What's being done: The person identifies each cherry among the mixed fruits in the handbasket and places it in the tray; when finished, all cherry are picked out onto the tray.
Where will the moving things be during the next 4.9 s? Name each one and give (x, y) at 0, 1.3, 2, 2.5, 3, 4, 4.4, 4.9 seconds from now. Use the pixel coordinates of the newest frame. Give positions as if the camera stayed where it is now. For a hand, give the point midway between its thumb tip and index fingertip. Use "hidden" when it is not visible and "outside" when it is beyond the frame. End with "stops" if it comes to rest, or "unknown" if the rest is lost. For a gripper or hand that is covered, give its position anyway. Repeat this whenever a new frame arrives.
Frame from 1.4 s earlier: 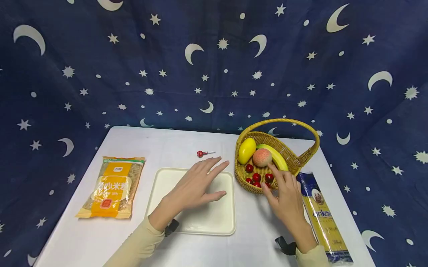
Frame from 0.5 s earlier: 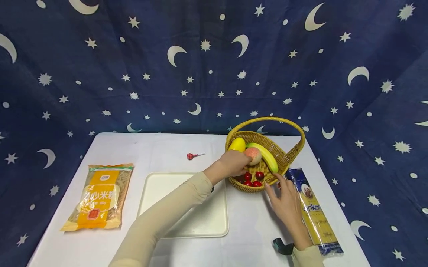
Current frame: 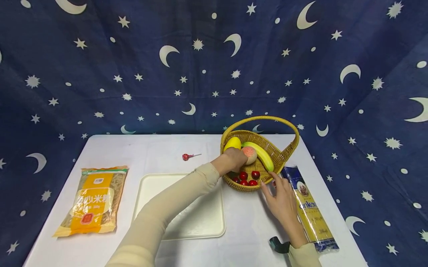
dark red cherry: hidden (244, 164) (210, 166) (161, 165) (152, 179) (154, 185) stops
left hand: (241, 169) (248, 166) (213, 167) (165, 165) (155, 179) (163, 176) (174, 172) (195, 167)

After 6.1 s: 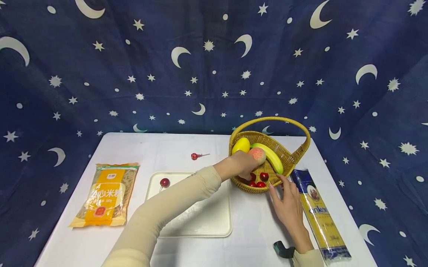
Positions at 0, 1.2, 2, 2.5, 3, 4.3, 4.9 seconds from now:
dark red cherry: hidden hidden (252, 165) (249, 163) (218, 164) (178, 180) hidden
left hand: (250, 176) (248, 178) (256, 170) (253, 168) (220, 169) (179, 184) (181, 189)

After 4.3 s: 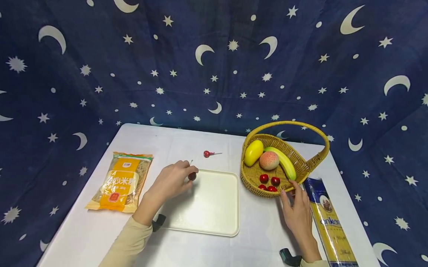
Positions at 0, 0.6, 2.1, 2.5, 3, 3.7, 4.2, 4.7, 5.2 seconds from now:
left hand: (193, 179) (193, 185) (218, 179) (240, 177) (266, 177) (274, 179) (270, 179) stops

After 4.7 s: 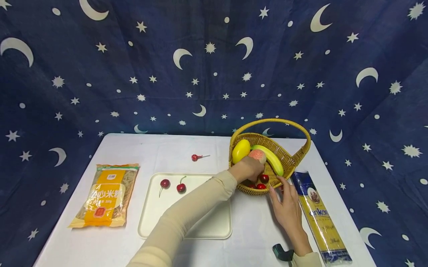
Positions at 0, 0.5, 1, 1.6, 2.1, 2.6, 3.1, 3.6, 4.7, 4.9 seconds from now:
dark red cherry: hidden hidden hidden (263, 166) (249, 169) (229, 171) (205, 174) (198, 182) (201, 189) (201, 189)
left hand: (257, 179) (257, 179) (262, 177) (267, 169) (254, 172) (232, 174) (209, 177) (202, 184) (204, 191) (204, 191)

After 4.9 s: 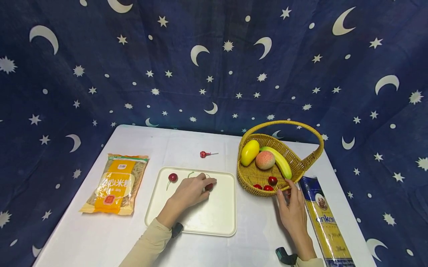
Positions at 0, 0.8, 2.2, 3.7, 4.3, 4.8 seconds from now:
left hand: (212, 188) (216, 185) (261, 178) (277, 184) (273, 183) (276, 182)

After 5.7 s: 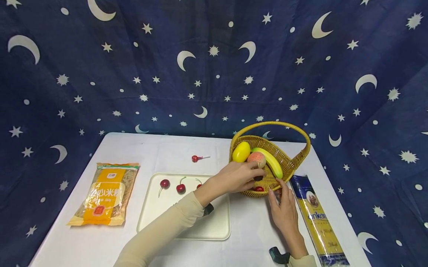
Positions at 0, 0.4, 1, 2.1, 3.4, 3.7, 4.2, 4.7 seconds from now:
dark red cherry: (258, 177) (250, 179) (223, 181) (159, 198) (155, 210) (156, 210) hidden hidden
left hand: (261, 180) (254, 182) (226, 182) (162, 199) (159, 212) (162, 208) (174, 202) (191, 195)

